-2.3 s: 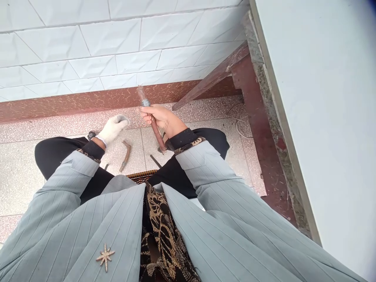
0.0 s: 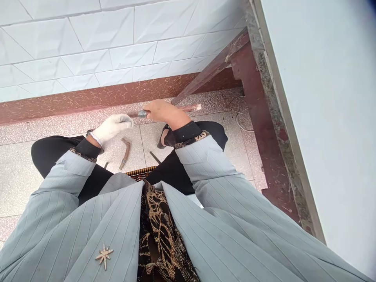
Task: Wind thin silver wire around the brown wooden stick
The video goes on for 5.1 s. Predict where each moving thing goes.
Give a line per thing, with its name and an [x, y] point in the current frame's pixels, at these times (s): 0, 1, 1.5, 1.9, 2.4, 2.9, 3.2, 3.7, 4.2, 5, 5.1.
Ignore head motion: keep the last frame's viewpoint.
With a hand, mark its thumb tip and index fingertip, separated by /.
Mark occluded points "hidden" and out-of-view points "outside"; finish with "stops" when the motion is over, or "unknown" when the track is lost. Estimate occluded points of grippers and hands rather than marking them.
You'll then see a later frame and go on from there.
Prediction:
straight brown wooden stick: [163, 111] [163, 113] [151, 116] [159, 102] [152, 119] [158, 102] [162, 114] [152, 104] [156, 109] [151, 109] [152, 104]
coil of thin silver wire: [130, 123] [132, 125] [123, 117] [132, 124] [124, 117] [134, 126] [132, 126] [126, 119] [132, 126] [129, 122] [131, 123]
left hand: [131, 127]/[131, 128] [133, 129]/[133, 132] [126, 118]/[126, 119] [131, 126]/[132, 128] [126, 120]/[126, 121] [135, 129]/[134, 132] [133, 131]/[132, 132] [128, 122]/[127, 124] [131, 129]/[131, 132] [135, 124]/[132, 126] [136, 125]/[132, 127]
right hand: [149, 116]/[146, 118] [149, 119]/[147, 121] [142, 124]/[137, 127] [147, 103]/[146, 105] [143, 127]/[141, 129] [146, 102]/[144, 105] [148, 120]/[147, 121] [139, 109]/[139, 112] [143, 112]/[143, 114] [141, 112]/[139, 113] [141, 108]/[140, 109]

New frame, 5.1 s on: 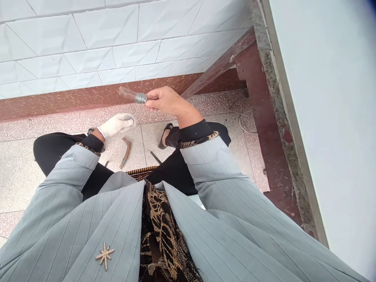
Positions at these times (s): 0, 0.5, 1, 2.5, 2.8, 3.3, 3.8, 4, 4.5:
straight brown wooden stick: [154, 103] [162, 118] [154, 110] [157, 111] [159, 123] [156, 104] [160, 112] [158, 121] [154, 110]
right hand: [143, 107]/[142, 108] [149, 127]/[150, 129] [144, 113]/[144, 115] [143, 113]/[143, 114] [147, 131]/[148, 134] [145, 107]/[146, 111] [146, 114]/[145, 116] [146, 128]/[147, 131] [144, 114]/[144, 118]

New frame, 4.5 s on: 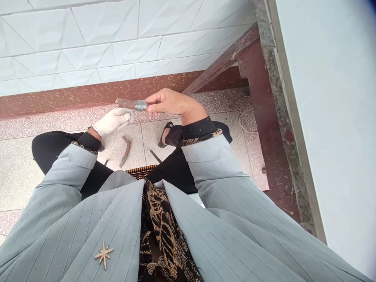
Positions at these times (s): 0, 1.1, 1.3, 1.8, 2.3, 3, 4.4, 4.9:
straight brown wooden stick: [154, 108] [151, 118] [152, 109] [159, 122] [157, 97] [159, 121] [153, 124] [161, 99]
coil of thin silver wire: [130, 117] [134, 119] [134, 119] [133, 122] [133, 121] [131, 121] [131, 118] [136, 122]
left hand: [135, 117]/[131, 123] [135, 124]/[133, 125] [137, 123]/[134, 127] [135, 125]/[131, 128] [138, 121]/[136, 127] [132, 124]/[131, 126] [133, 119]/[133, 123] [135, 125]/[134, 128]
right hand: [144, 113]/[144, 117] [143, 124]/[147, 125] [142, 111]/[144, 114] [149, 131]/[151, 133] [144, 91]/[149, 99] [147, 130]/[149, 131] [145, 131]/[149, 131] [147, 96]/[150, 101]

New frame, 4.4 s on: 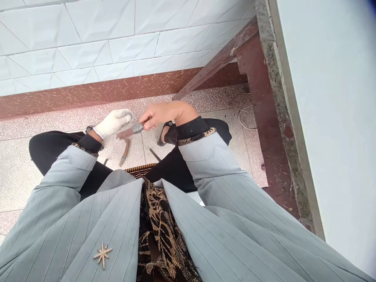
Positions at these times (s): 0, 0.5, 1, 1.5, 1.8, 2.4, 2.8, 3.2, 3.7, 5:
straight brown wooden stick: [152, 122] [159, 97] [154, 122] [153, 98] [159, 104] [156, 123] [154, 97] [158, 101] [150, 128] [148, 115]
coil of thin silver wire: [130, 117] [134, 121] [127, 115] [131, 119] [134, 122] [131, 121] [131, 118] [134, 120] [127, 119] [124, 126]
left hand: [132, 118]/[131, 121] [133, 123]/[133, 126] [125, 116]/[127, 120] [134, 120]/[132, 123] [135, 125]/[133, 128] [131, 123]/[131, 126] [136, 117]/[133, 123] [136, 123]/[134, 127] [131, 123]/[128, 124] [126, 126]/[127, 130]
right hand: [144, 129]/[147, 130] [145, 94]/[148, 99] [144, 130]/[146, 133] [143, 101]/[147, 104] [145, 106]/[146, 108] [147, 132]/[150, 134] [142, 101]/[147, 104] [145, 101]/[147, 104] [144, 136]/[146, 136] [139, 120]/[145, 122]

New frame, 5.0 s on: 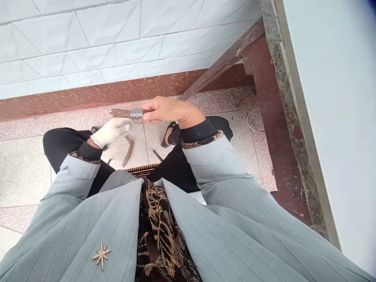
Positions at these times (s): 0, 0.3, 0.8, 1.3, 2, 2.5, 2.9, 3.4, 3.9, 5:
straight brown wooden stick: [151, 115] [157, 116] [159, 128] [156, 122] [160, 131] [158, 113] [163, 118] [158, 130] [156, 107] [172, 125]
coil of thin silver wire: [128, 125] [131, 134] [131, 132] [131, 133] [132, 134] [131, 131] [132, 132] [128, 129] [131, 126] [130, 130]
left hand: [129, 126]/[130, 130] [131, 133]/[132, 137] [131, 134]/[132, 137] unknown
right hand: [142, 120]/[148, 121] [143, 117]/[146, 120] [146, 137]/[146, 137] [144, 127]/[143, 129] [149, 140]/[150, 142] [144, 111]/[147, 117] [149, 120]/[151, 123] [148, 139]/[151, 142] [143, 105]/[148, 110] [154, 140]/[159, 136]

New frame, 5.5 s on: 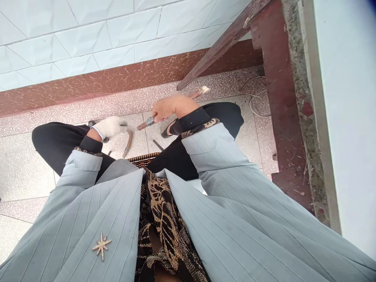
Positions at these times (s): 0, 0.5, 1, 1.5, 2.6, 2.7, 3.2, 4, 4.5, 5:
straight brown wooden stick: [172, 109] [165, 119] [159, 108] [162, 105] [156, 77] [158, 75] [160, 71] [146, 87] [139, 95] [131, 105]
coil of thin silver wire: [125, 128] [124, 128] [127, 133] hidden [129, 115] [129, 117] [124, 114] [120, 112] [124, 114] [119, 112]
left hand: [127, 129]/[125, 131] [132, 127]/[130, 129] [134, 137]/[136, 139] unknown
right hand: [156, 123]/[159, 124] [156, 133]/[158, 133] [143, 105]/[147, 111] [144, 106]/[148, 110] [153, 62]/[147, 76] [156, 58]/[148, 72] [156, 52]/[143, 70] [134, 87]/[135, 80] [127, 104]/[126, 91] [124, 112]/[120, 98]

